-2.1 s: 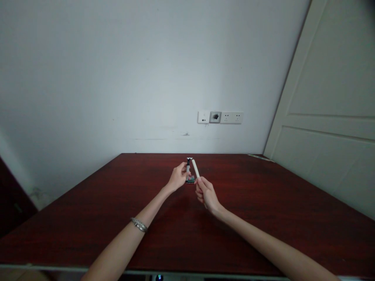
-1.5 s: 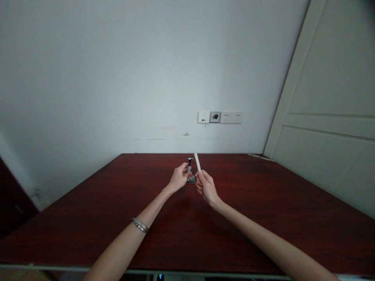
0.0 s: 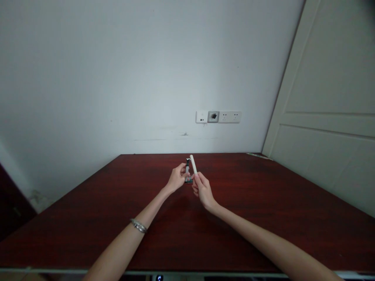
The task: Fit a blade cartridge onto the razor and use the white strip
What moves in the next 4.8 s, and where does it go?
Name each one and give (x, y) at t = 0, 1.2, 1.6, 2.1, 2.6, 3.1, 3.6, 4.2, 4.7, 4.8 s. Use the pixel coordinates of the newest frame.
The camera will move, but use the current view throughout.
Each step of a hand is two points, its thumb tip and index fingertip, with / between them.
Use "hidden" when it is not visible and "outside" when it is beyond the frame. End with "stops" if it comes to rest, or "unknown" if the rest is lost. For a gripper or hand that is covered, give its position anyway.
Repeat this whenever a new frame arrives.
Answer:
long white strip: (196, 172) (197, 168) (202, 163) (201, 166) (199, 170) (199, 168) (199, 171) (200, 166) (203, 163) (204, 164)
right hand: (194, 176)/(193, 183) (195, 171)/(194, 177) (202, 166)/(198, 171) (205, 169)/(197, 163) (204, 172)/(196, 166) (203, 171)/(196, 165) (203, 173)/(195, 167) (204, 171)/(197, 164) (206, 167)/(201, 162) (207, 167)/(203, 164)

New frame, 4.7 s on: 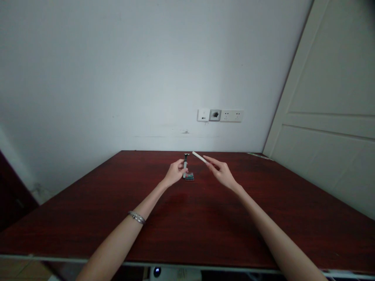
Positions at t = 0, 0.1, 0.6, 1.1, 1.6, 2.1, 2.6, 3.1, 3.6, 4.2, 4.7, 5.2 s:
long white strip: (204, 160) (206, 161) (200, 161) (203, 160) (202, 159) (203, 160) (197, 163) (200, 163) (198, 167) (201, 163) stops
right hand: (208, 164)/(203, 158) (208, 164)/(204, 161) (202, 161)/(201, 163) (205, 160)/(203, 162) (204, 159)/(202, 161) (205, 161)/(201, 155) (199, 167)/(194, 158) (201, 167)/(195, 158) (200, 169)/(193, 161) (202, 164)/(198, 158) (204, 164)/(199, 159) (201, 164)/(198, 163)

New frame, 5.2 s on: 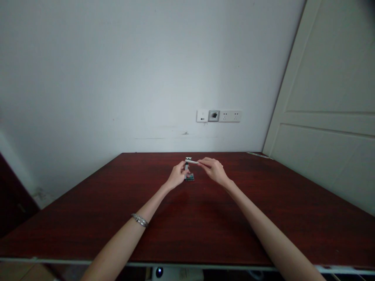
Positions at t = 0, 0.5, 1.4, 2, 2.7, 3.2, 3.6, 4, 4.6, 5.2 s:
long white strip: (198, 163) (198, 162) (203, 162) (202, 164) (204, 159) (197, 164) (201, 162) (197, 173) (196, 174) (194, 176)
right hand: (200, 164)/(196, 163) (200, 164)/(197, 163) (204, 162)/(201, 163) (204, 166)/(202, 170) (205, 160)/(201, 154) (197, 165)/(192, 158) (200, 162)/(196, 160) (195, 166)/(194, 172) (193, 165)/(192, 172) (191, 167)/(191, 173)

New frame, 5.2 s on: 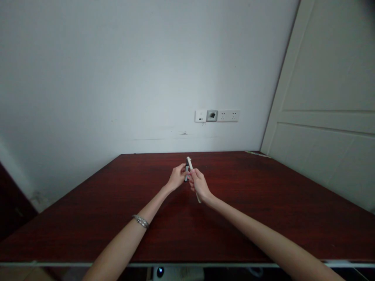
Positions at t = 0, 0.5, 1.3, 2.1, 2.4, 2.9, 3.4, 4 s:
long white strip: (193, 177) (200, 163) (199, 155) (196, 156) (197, 156) (195, 155) (202, 150) (209, 172)
right hand: (191, 168)/(191, 174) (199, 163)/(199, 168) (195, 155)/(200, 160) (194, 155)/(199, 160) (194, 155)/(199, 160) (192, 153)/(198, 158) (198, 148)/(202, 155) (205, 171)/(204, 171)

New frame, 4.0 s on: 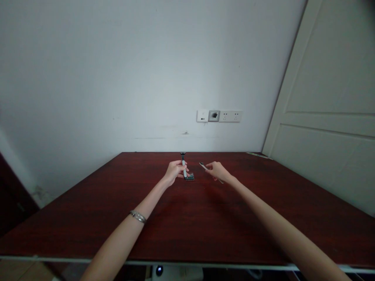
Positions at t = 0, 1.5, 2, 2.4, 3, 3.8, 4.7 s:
long white strip: (210, 172) (205, 187) stops
dark teal blade cartridge: (190, 177) (190, 177) (190, 177) (190, 177) (190, 176) (194, 169) (191, 169)
right hand: (206, 170)/(204, 170) (194, 172)/(192, 173) (190, 175)/(190, 175) (190, 176)/(189, 176) (190, 177)/(189, 177) (195, 168)/(194, 169) (193, 170)/(191, 169)

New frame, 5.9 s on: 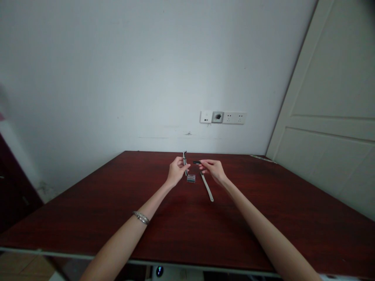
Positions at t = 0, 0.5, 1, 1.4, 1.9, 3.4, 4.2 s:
black and silver razor handle: (185, 164) (194, 168) (194, 170) (194, 170) (194, 170) (194, 169) (192, 167)
left hand: (190, 165)/(185, 162) (199, 174)/(192, 172) (198, 175)/(192, 174) (198, 175)/(192, 174) (198, 174)/(192, 173) (198, 173)/(191, 174) (197, 170)/(192, 171)

